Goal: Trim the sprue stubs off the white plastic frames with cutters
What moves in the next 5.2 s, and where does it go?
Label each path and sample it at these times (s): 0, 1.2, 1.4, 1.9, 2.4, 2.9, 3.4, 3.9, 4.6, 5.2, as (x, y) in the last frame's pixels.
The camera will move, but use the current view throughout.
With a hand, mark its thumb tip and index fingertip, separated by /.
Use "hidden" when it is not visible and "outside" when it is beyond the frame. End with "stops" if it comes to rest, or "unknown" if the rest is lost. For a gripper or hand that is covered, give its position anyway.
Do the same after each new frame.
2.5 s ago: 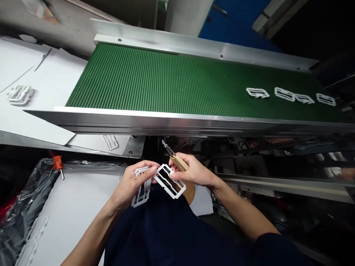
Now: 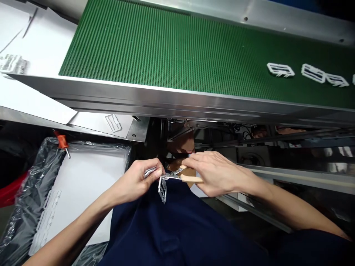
wooden-handled cutters: (182, 175) (183, 161) (183, 161) (184, 165) (183, 167) (185, 159) (184, 164) (183, 165) (184, 158) (177, 156)
white plastic frame: (163, 188) (168, 177) (166, 176) (153, 178) (153, 181) (152, 179) (151, 178) (151, 179) (151, 175) (152, 165)
bunch of white plastic frames: (150, 173) (145, 176) (148, 183) (143, 185) (141, 187) (141, 186) (141, 185) (140, 185) (141, 182) (141, 175)
left hand: (164, 171)/(163, 178) (162, 159)/(163, 156) (159, 159)/(169, 160) (151, 158)/(166, 163) (152, 164)/(167, 164) (150, 160)/(166, 163) (153, 160)/(167, 162) (152, 163)/(167, 163) (150, 157)/(164, 159) (146, 146)/(160, 147)
right hand: (197, 179)/(185, 170) (172, 174)/(177, 168) (170, 171)/(176, 167) (185, 171)/(183, 162) (187, 170)/(184, 164) (185, 166)/(186, 165) (187, 168)/(185, 162) (189, 169)/(183, 163) (184, 165)/(184, 164) (170, 165)/(172, 165)

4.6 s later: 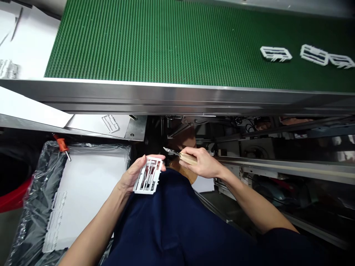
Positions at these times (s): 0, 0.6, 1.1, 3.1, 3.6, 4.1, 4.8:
wooden-handled cutters: (182, 156) (174, 154) (176, 145) hidden hidden (86, 112) (70, 113)
white plastic frame: (150, 175) (150, 165) (163, 150) (38, 81) (40, 76) stops
bunch of white plastic frames: (139, 183) (140, 175) (152, 161) (38, 83) (41, 78) stops
left hand: (146, 156)/(162, 158) (143, 146)/(157, 146) (157, 136)/(160, 138) (21, 74)/(23, 76) (27, 84)/(29, 83) (57, 196)/(56, 195) (62, 204)/(53, 210)
right hand: (182, 163)/(183, 162) (168, 164)/(170, 163) (168, 157)/(170, 152) unknown

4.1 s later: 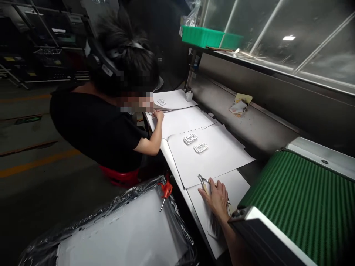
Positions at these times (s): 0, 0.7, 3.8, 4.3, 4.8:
left hand: (130, 237)/(130, 231) (114, 221)/(108, 215) unknown
right hand: (202, 187)/(211, 178) (149, 265)/(149, 256) unknown

